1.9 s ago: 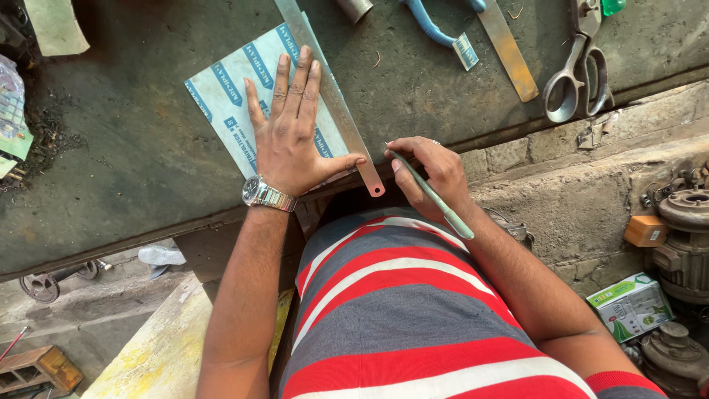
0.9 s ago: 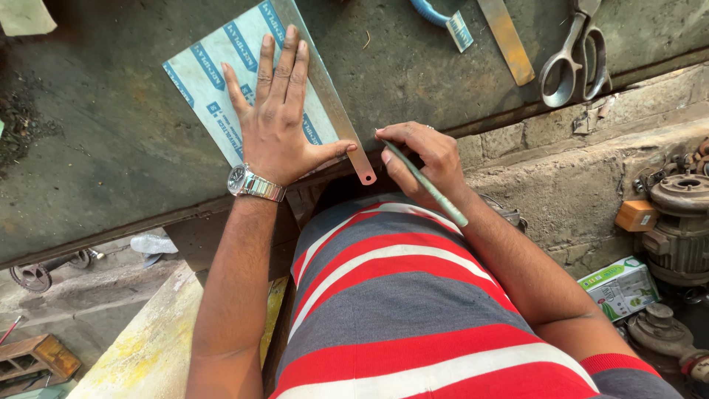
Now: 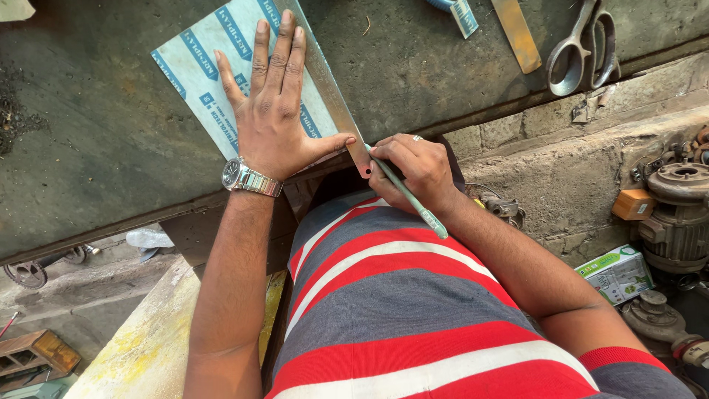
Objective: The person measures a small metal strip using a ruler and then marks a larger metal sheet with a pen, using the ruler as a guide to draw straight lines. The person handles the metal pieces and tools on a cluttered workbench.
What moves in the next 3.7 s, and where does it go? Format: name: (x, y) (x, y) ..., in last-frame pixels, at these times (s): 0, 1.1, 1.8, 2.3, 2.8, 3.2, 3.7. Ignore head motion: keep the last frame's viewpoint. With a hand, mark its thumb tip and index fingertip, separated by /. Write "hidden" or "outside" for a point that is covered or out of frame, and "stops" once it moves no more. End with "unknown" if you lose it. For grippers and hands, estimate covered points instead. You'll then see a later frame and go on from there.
pale green pen: (408, 194) (399, 197) (400, 196) (406, 194) (406, 194) (404, 191) (414, 179)

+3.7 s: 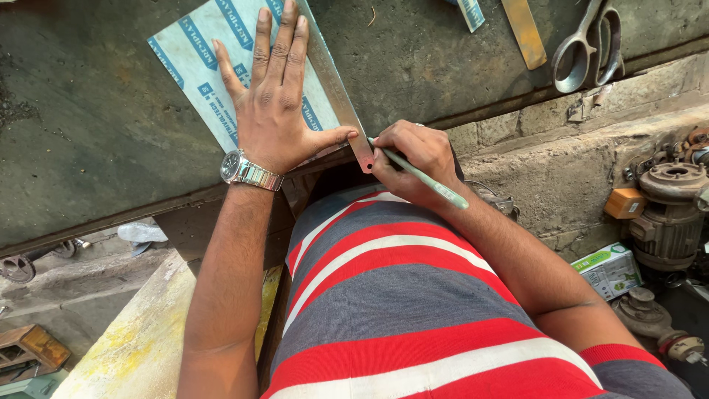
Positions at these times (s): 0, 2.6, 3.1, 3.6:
steel ruler with hanging hole: (329, 71) (318, 64) stops
left hand: (376, 139)/(306, 10) (363, 136)/outside (362, 138)/outside (361, 137)/outside

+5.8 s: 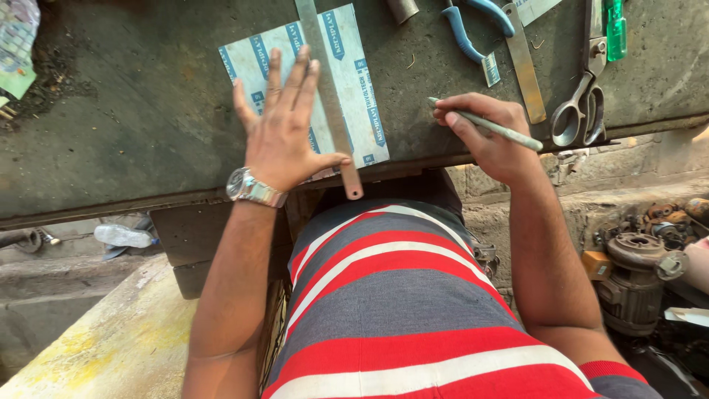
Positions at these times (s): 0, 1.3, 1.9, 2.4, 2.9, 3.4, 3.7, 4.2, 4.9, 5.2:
pale green pen: (485, 124) (359, 172) (432, 143) (446, 134) (452, 134) (469, 125) (473, 120) (478, 115) (462, 134) (456, 144)
steel ruler with hanging hole: (329, 94) (344, 76) (410, 72) (424, 78) (428, 81) (442, 78) (449, 75) (457, 69) (451, 88) (451, 88)
left hand: (362, 168)/(320, 47) (264, 256)/(250, 243) (271, 336)/(257, 337) (282, 344)/(268, 353) (285, 336)/(273, 353) (277, 323)/(262, 330) (298, 345)/(283, 340) (384, 121)/(386, 93) (375, 121)/(364, 114) (372, 122)/(364, 108)
right hand: (442, 113)/(432, 100) (357, 177)/(340, 155) (427, 146)/(411, 126) (430, 127)/(421, 113) (424, 113)/(418, 110) (449, 105)/(438, 104) (455, 107)/(448, 103) (466, 105)/(456, 101) (420, 123)/(417, 113) (418, 126)/(412, 118)

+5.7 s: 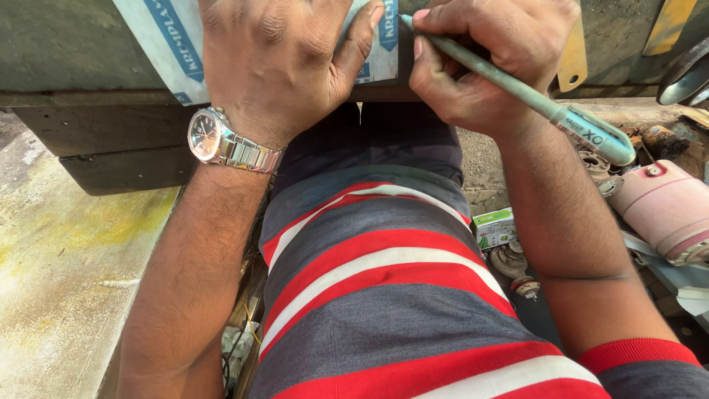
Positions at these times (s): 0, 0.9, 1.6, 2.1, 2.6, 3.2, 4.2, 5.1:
pale green pen: (517, 89) (518, 98) (558, 128) (533, 127) (465, 179) (500, 204) (479, 163) (471, 169)
steel ruler with hanging hole: (572, 50) (572, 50) (548, 48) (535, 47) (405, 81) (366, 94) (394, 90) (396, 88)
right hand: (436, 41)/(431, 34) (435, 48)/(430, 43) (520, 20)/(529, 1) (534, 105)/(542, 78) (422, 137)/(429, 131) (479, 141)/(476, 115) (429, 114)/(435, 116) (428, 116)/(436, 119)

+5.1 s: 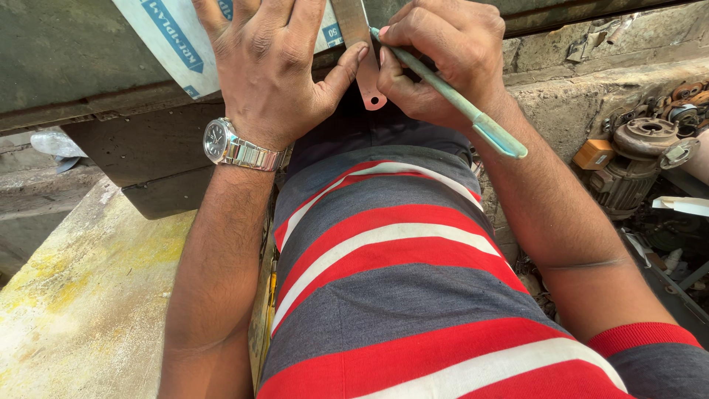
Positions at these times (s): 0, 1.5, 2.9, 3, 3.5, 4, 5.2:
pale green pen: (448, 92) (448, 93) (447, 95) (449, 96) (445, 59) (456, 45) (470, 11)
steel ruler with hanging hole: (353, 22) (354, 20) (353, 2) stops
left hand: (347, 50)/outside (343, 54)/outside (352, 48)/outside (358, 45)/outside (354, 47)/outside (357, 46)/outside (361, 42)/outside
right hand: (395, 48)/(398, 43) (396, 47)/(399, 44) (397, 46)/(402, 39) (397, 46)/(401, 37) (395, 15)/(397, 14) (393, 5)/outside outside

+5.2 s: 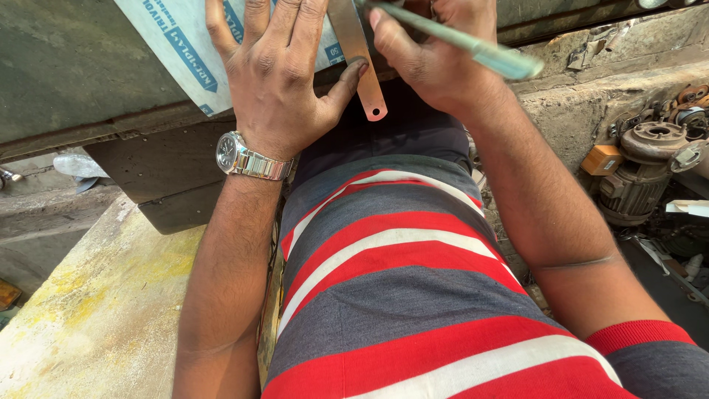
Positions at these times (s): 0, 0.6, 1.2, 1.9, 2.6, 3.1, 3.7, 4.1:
pale green pen: (452, 37) (446, 36) (479, 18) (363, 128) outside outside (331, 77) (254, 112)
steel ruler with hanging hole: (348, 28) (346, 27) (337, 22) outside outside stops
small blue-and-white metal strip: hidden hidden hidden outside outside outside (167, 53) (94, 67)
left hand: (357, 64)/outside (353, 66)/outside (347, 64)/outside (294, 66)/outside (321, 76)/outside (319, 28)/outside (159, 79)/(128, 33) (33, 92)/(35, 54)
right hand: (385, 16)/(381, 14) (385, 21)/(382, 21) (398, 22)/(386, 15) (342, 112)/(322, 97) outside outside (208, 74)/(197, 18) (136, 82)/(134, 43)

